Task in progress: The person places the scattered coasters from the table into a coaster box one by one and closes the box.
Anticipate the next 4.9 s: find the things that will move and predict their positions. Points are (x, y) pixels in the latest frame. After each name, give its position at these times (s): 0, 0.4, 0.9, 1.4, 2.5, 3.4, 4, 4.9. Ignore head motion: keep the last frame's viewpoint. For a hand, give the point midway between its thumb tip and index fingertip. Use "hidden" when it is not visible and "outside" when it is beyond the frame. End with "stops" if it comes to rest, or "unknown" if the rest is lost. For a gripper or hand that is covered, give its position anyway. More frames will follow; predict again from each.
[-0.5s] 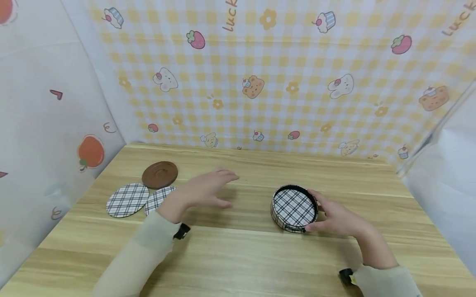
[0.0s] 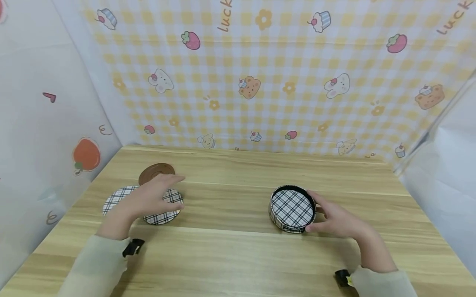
white plaid round coaster: (164, 207) (164, 207) (164, 207) (165, 205) (168, 206) (177, 204) (196, 202) (230, 201)
left hand: (180, 193) (163, 197) (158, 201) (159, 206) (163, 209) (173, 206) (191, 205) (225, 203)

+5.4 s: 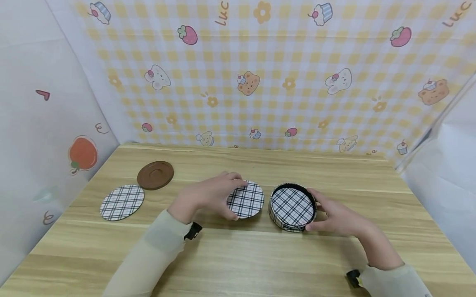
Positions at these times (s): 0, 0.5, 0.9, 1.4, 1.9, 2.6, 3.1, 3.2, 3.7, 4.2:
white plaid round coaster: (245, 200) (261, 199) (274, 202) (291, 204) stops
left hand: (241, 202) (257, 201) (270, 203) (286, 206) (291, 207) (291, 206) (278, 201) (273, 200) (241, 193) (202, 190)

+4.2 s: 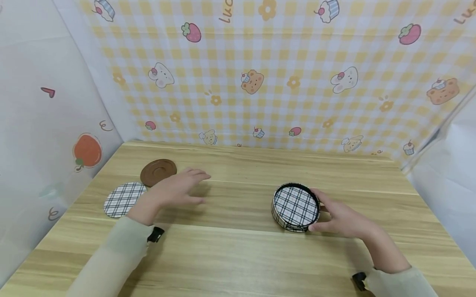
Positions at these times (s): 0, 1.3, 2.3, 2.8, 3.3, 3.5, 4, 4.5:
white plaid round coaster: (124, 200) (124, 200) (129, 199) (132, 201) (138, 202) (140, 202) (151, 200) (168, 198)
left hand: (205, 189) (122, 198) (121, 203) (124, 205) (132, 206) (135, 206) (146, 203) (163, 201)

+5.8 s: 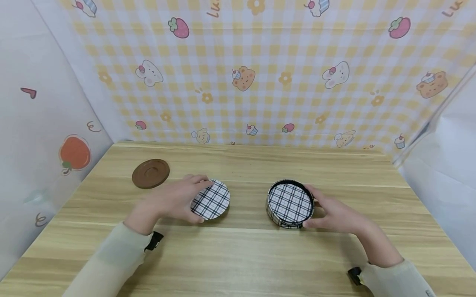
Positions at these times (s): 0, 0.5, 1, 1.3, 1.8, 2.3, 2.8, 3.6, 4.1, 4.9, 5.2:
white plaid round coaster: (210, 200) (235, 201) (255, 201) (266, 201) (282, 201) (293, 202) (294, 201) (290, 202) stops
left hand: (205, 203) (231, 203) (250, 203) (262, 203) (276, 203) (289, 204) (290, 203) (257, 190) (194, 181) (149, 173) (149, 174)

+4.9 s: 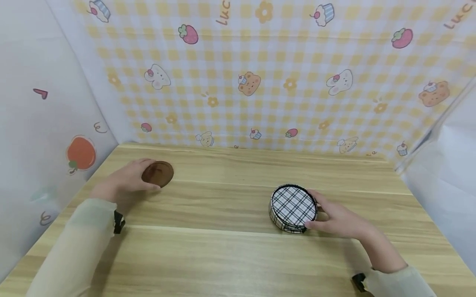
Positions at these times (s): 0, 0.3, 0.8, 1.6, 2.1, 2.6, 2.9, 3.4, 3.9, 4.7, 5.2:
brown wooden round lid: (156, 174) (156, 175) (158, 175) (158, 179) (158, 183) (165, 185) (171, 185) (186, 188) (202, 190) (229, 193) (250, 195)
left hand: (154, 174) (154, 175) (154, 176) (154, 180) (154, 185) (161, 187) (167, 187) (180, 190) (198, 192) (226, 194) (248, 197)

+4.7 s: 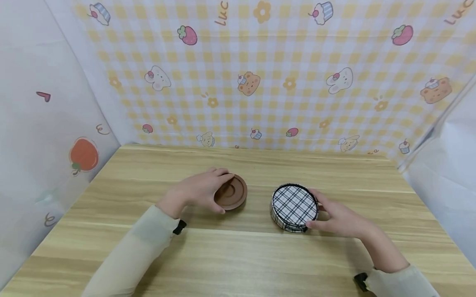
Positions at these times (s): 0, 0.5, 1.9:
brown wooden round lid: (229, 192) (250, 195) (294, 201)
left hand: (227, 194) (248, 197) (291, 202)

